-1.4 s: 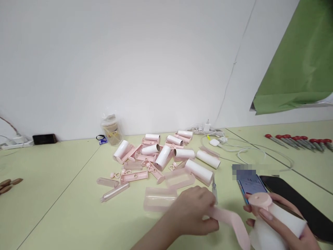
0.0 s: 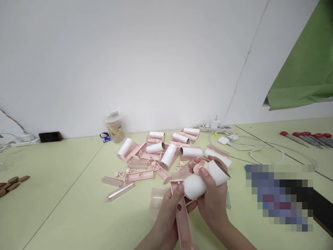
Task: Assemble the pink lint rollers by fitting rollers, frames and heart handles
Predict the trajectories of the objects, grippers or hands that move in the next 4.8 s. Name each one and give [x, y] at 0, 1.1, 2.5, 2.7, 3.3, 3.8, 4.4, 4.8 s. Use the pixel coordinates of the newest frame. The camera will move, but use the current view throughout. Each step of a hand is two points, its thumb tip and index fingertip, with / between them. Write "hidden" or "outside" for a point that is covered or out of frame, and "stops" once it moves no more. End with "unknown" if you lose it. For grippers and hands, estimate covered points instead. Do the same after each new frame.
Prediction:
white lint roll: [205, 181] [186, 174] [185, 208] [182, 204] [177, 183] [179, 188] stops
pink roller frame: [183, 219] [170, 202] [170, 210] [169, 201] [173, 193] [182, 202] stops
round pink end cap: [201, 167] [204, 167] hidden [188, 233] [198, 191] [199, 193] [198, 192] [198, 189]
left hand: [182, 182]/[188, 176] [170, 172]/[173, 168] [164, 171]/[175, 177] [164, 172]/[168, 175] [164, 172]/[159, 166] [169, 175]/[167, 174] [168, 177]/[167, 173] [168, 177]/[167, 168]
right hand: [200, 165]/[209, 158] [206, 172]/[204, 160] [194, 240]/[182, 180] [193, 233]/[182, 177] [197, 183]/[189, 191] [198, 185]/[199, 197] [197, 182]/[201, 198] [197, 181]/[204, 199]

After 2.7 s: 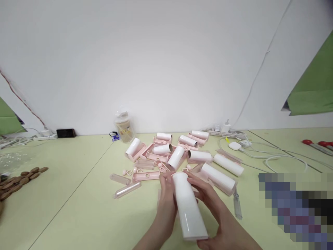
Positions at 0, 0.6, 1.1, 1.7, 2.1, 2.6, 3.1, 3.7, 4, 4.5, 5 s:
white lint roll: [189, 208] [186, 185] [190, 191] [190, 190] [189, 189] [188, 184] [204, 180] [171, 220] [170, 222] [166, 212] [158, 202]
pink roller frame: [176, 203] [182, 196] [192, 205] [194, 206] [193, 205] [188, 196] [214, 191] [172, 208] [172, 210] [165, 202] [157, 192]
clear roller cover: [182, 211] [182, 211] [182, 211] [182, 211] [182, 211] [182, 211] [179, 206] [173, 227] [173, 230] [167, 216] [159, 207]
round pink end cap: [195, 238] [207, 196] [207, 199] [207, 197] [207, 194] [208, 188] hidden hidden hidden hidden hidden
left hand: [172, 173]/[176, 177] [172, 174]/[167, 167] [176, 178]/[175, 176] [176, 179]/[175, 175] [176, 180]/[174, 170] [175, 179]/[169, 172] [175, 211]/[165, 174] [173, 233]/[162, 187] [171, 235]/[162, 189] [157, 214]/[160, 196] [150, 202]/[152, 188]
right hand: [200, 239]/[190, 180] [206, 187]/[197, 196] [207, 190]/[207, 203] [206, 187]/[210, 203] [206, 186]/[213, 205] [195, 184]/[191, 186] [213, 178]/[209, 165] [171, 212]/[163, 197] [172, 212]/[162, 198] [159, 183]/[153, 176] [153, 174]/[154, 169]

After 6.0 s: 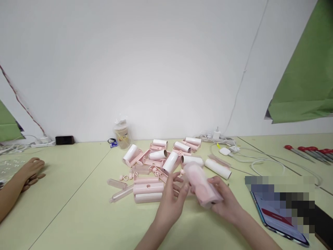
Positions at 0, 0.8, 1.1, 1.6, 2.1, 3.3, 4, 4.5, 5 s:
white lint roll: [201, 185] [197, 200] [201, 200] [209, 194] [202, 198] [188, 207] [181, 184] [188, 189] [193, 207]
clear roller cover: [202, 186] [196, 197] [183, 178] [180, 220] [189, 220] stops
round pink end cap: hidden hidden hidden hidden hidden hidden [200, 196] [196, 205] [194, 230]
left hand: [184, 184]/[180, 174] [194, 172]/[189, 169] [180, 163]/[177, 159] [170, 238]/[162, 208] [195, 179]/[194, 180] [193, 186]/[193, 184] [169, 172]/[172, 170] [176, 174]/[183, 179] [186, 180]/[192, 180]
right hand: [204, 178]/[194, 175] [193, 181]/[185, 185] [195, 183]/[192, 186] [201, 178]/[194, 182] [196, 180]/[192, 192] [197, 187]/[192, 182] [200, 195]/[199, 188] [196, 204]/[199, 206] [192, 230]/[186, 182]

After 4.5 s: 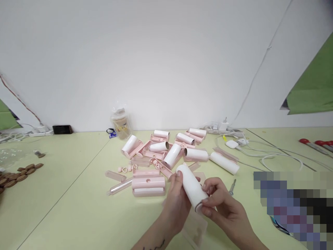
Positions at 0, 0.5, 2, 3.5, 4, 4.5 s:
white lint roll: [191, 186] [196, 205] [240, 191] [213, 200] [212, 204] [204, 197]
pink roller frame: [166, 172] [166, 172] [169, 174] [187, 200] [188, 204] [189, 208]
round pink end cap: [202, 206] [198, 233] [244, 221] [223, 232] [229, 233] [224, 221]
left hand: [179, 170]/[187, 176] [191, 177]/[196, 176] [171, 172]/[173, 176] [184, 160]/[199, 167] unknown
right hand: [202, 206]/[205, 208] [195, 230]/[191, 179] [236, 214]/[242, 175] [213, 238]/[210, 183] [239, 248]/[206, 181] [232, 229]/[201, 176]

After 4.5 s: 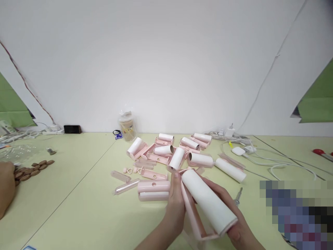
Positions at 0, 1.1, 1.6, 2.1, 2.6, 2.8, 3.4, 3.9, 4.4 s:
white lint roll: [208, 201] [203, 199] [198, 196] [191, 188] [216, 183] [219, 196] [184, 244] [186, 247] [165, 237]
clear roller cover: [196, 228] [196, 228] [196, 228] [196, 228] [189, 221] [190, 225] outside outside [166, 243]
pink roller frame: [194, 212] [194, 208] [198, 208] [192, 202] [217, 199] [233, 207] [186, 233] [186, 235] [164, 223]
round pink end cap: [228, 227] [228, 215] [222, 208] [213, 198] hidden hidden hidden hidden hidden
left hand: [177, 171]/[188, 171] [191, 177]/[186, 172] [187, 174]/[183, 179] [185, 174]/[178, 176] [183, 215]/[186, 192] [174, 237]/[189, 229] outside/[171, 203] outside/[173, 204] [156, 240]/[153, 210]
right hand: [237, 235]/[206, 181] [230, 209]/[201, 183] [220, 197]/[225, 211] [213, 198]/[206, 197] [228, 185]/[222, 172] [231, 184]/[219, 174] [190, 242]/[173, 225] [191, 245]/[173, 227] [192, 196]/[182, 188]

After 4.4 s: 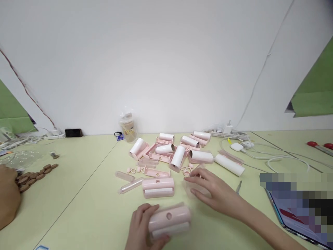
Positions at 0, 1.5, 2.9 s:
white lint roll: [171, 230] [156, 195] [156, 195]
clear roller cover: [172, 235] [156, 199] [156, 199]
pink roller frame: [169, 217] [155, 186] [155, 186]
white lint roll: [178, 156] [194, 203] [198, 212]
left hand: [163, 233]/[158, 206] [206, 221]/[196, 188] [192, 198]/[201, 205]
right hand: [194, 190]/[185, 183] [179, 163]/[178, 162] [195, 198]/[214, 204]

